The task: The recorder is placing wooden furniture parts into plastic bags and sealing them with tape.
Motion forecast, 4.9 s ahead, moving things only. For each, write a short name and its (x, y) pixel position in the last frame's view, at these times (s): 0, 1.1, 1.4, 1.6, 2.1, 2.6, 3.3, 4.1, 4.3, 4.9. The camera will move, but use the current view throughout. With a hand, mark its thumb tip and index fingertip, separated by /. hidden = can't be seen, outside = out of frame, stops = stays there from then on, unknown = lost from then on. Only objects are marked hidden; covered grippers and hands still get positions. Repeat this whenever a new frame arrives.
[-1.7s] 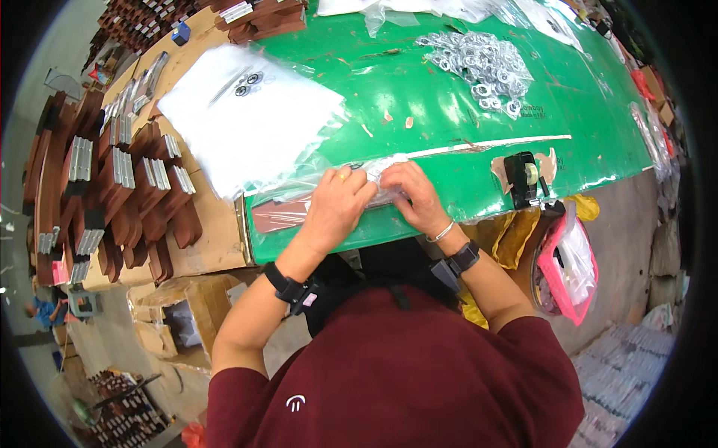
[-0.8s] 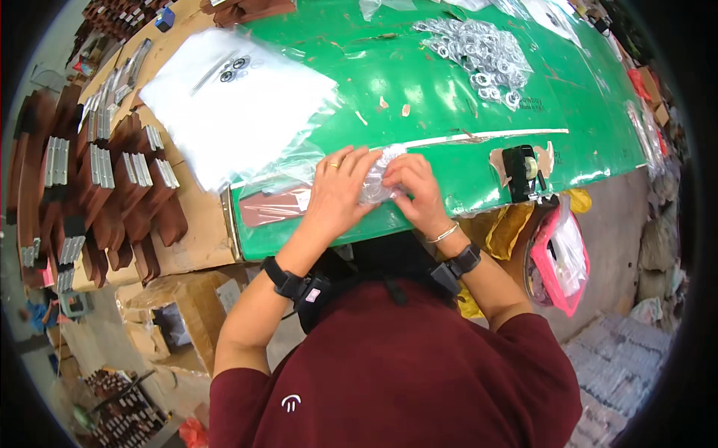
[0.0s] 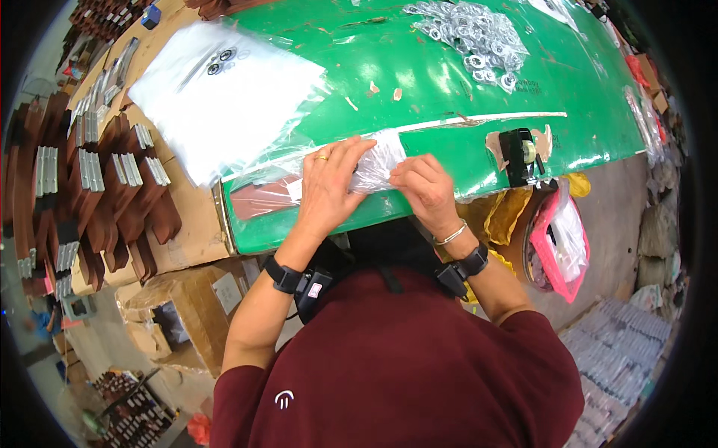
brown wooden parts in a clear plastic bag: (316, 184) (330, 199) (334, 200) (336, 202) (335, 189) (366, 171) (471, 144) (424, 169) (381, 175) (386, 194)
left hand: (363, 187)/(372, 143) (381, 165)/(381, 155) (378, 166)/(379, 161) (378, 170)/(381, 164) (375, 195)/(386, 168) (399, 180)/(412, 153) (502, 160)/(517, 135) (459, 183)/(486, 165) (422, 183)/(446, 169) (434, 197)/(450, 187)
right hand: (398, 185)/(398, 182) (403, 157)/(406, 153) (401, 188)/(405, 162) (403, 195)/(405, 165) (398, 186)/(399, 161) (514, 173)/(534, 166) (532, 185)/(539, 178) (497, 194)/(497, 196) (474, 175)/(475, 174) (459, 177)/(470, 165)

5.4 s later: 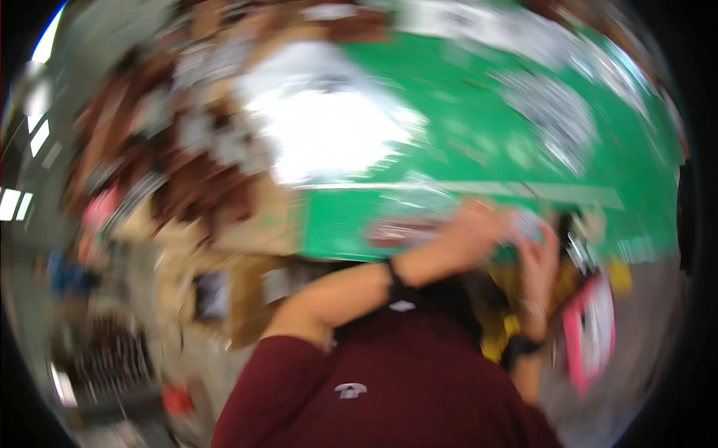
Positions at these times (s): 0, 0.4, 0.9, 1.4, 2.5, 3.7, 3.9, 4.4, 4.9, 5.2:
brown wooden parts in a clear plastic bag: (454, 230) (468, 206) (458, 223) (419, 196) (406, 206) (409, 211) (410, 213) stops
left hand: (493, 234)/(510, 222) (503, 227)/(514, 209) (495, 236)/(515, 221) (379, 209)/(363, 165) (414, 167)/(416, 172) (426, 213)/(428, 206) (431, 205)/(426, 204) (415, 186)/(419, 180) (392, 200)/(390, 197) (395, 197)/(388, 197)
right hand: (522, 238)/(537, 222) (539, 209)/(546, 193) (516, 241)/(529, 209) (445, 287)/(436, 268) (478, 173)/(474, 172) (464, 226)/(469, 212) (465, 219)/(468, 211) (459, 210)/(463, 212) (467, 205)/(471, 210) (459, 209)/(470, 205)

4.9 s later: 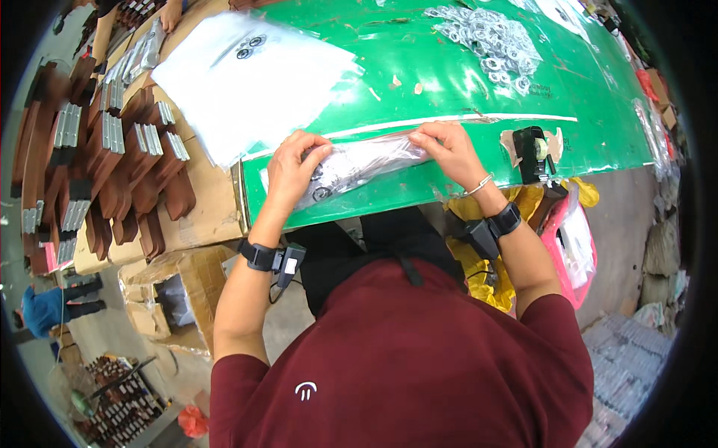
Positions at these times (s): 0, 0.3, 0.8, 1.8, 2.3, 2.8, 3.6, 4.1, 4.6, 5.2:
brown wooden parts in a clear plastic bag: (352, 165) (354, 165) (349, 165) (345, 142) (356, 147) (358, 151) (358, 152) (351, 146) (359, 158) (358, 148)
left hand: (329, 151)/(327, 149) (331, 147)/(325, 149) (332, 143)/(325, 148) (321, 177)/(302, 125) (353, 157)/(342, 132) (352, 164)/(339, 156) (343, 139)/(345, 108) (610, 379)/(638, 362) (300, 109)/(297, 82) (346, 149)/(335, 128)
right hand: (412, 139)/(418, 144) (404, 144)/(415, 139) (382, 134)/(392, 131) (400, 126)/(409, 128) (403, 149)/(413, 142) (387, 158)/(399, 152) (386, 145)/(398, 144) (380, 135)/(390, 133) (382, 143)/(391, 137) (379, 137)/(388, 134)

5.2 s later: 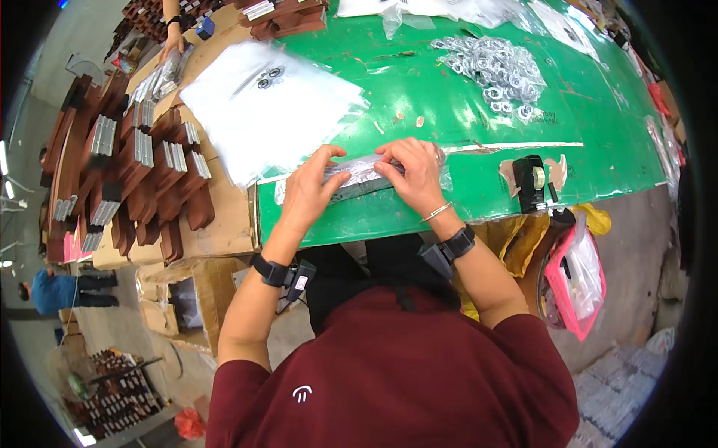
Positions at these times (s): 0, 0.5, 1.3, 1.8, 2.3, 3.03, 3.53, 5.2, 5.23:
brown wooden parts in a clear plastic bag: (359, 176) (359, 171) (404, 166) (406, 167) (400, 169) (409, 182) (421, 154) (373, 183) (373, 183)
left hand: (348, 177)/(339, 158) (352, 194)/(365, 173) (392, 184)/(402, 163) (390, 184)/(400, 164) (398, 185)/(410, 163) (403, 199)/(422, 174) (443, 165)/(442, 155) (365, 201)/(379, 161) (362, 200)/(376, 160)
right hand: (379, 166)/(387, 163) (383, 163)/(389, 152) (533, 186)/(546, 183) (537, 219)/(539, 215) (457, 201)/(458, 197) (425, 162)/(435, 154) (462, 146)/(463, 124) (450, 191)/(461, 151) (448, 186)/(460, 146)

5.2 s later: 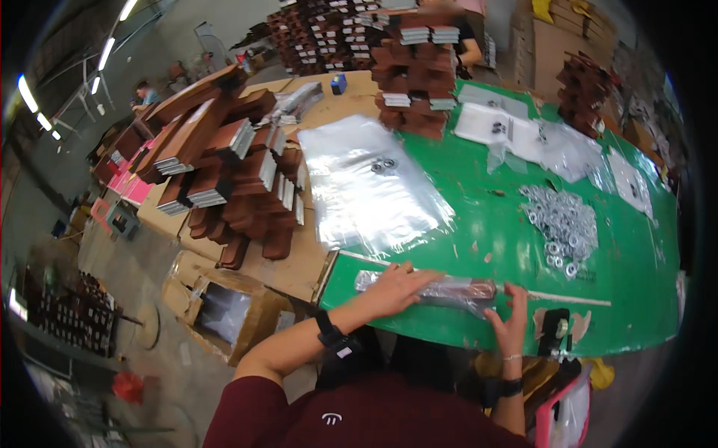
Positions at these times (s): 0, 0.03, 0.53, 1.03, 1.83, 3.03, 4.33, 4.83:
left hand: (415, 301)/(441, 273) (413, 299)/(439, 272) (436, 311)/(467, 268) (447, 306)/(472, 274) (452, 306)/(473, 278) (452, 306)/(481, 294) (449, 296)/(476, 289) (446, 302)/(476, 296)
right hand: (485, 315)/(506, 285) (485, 311)/(507, 280) (478, 311)/(501, 279) (473, 317)/(481, 305) (478, 313)/(485, 309) (485, 296)/(489, 301) (551, 358)/(556, 354) (520, 352)/(520, 353)

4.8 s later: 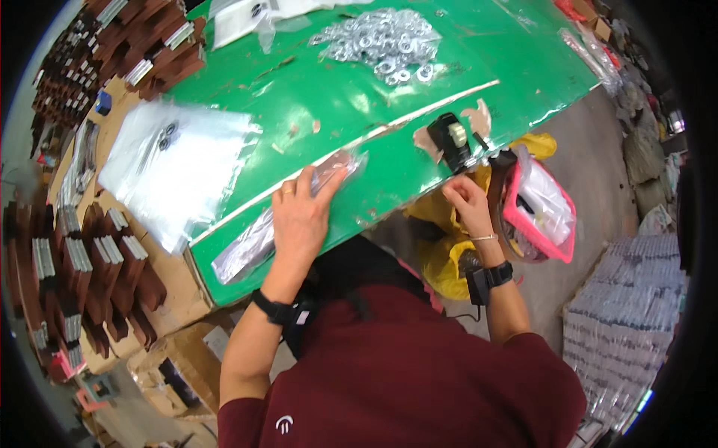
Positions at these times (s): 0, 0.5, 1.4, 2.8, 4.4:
brown wooden parts in a clear plastic bag: (285, 218) (284, 237) (284, 233) (265, 239) (486, 128)
left hand: (317, 205)/(340, 176) (328, 214)/(356, 178) (320, 208)/(341, 176) unknown
right hand: (442, 187)/(443, 188) (355, 169)/(359, 170) (357, 177)/(364, 160) (343, 203)/(322, 181) (314, 173)/(306, 170)

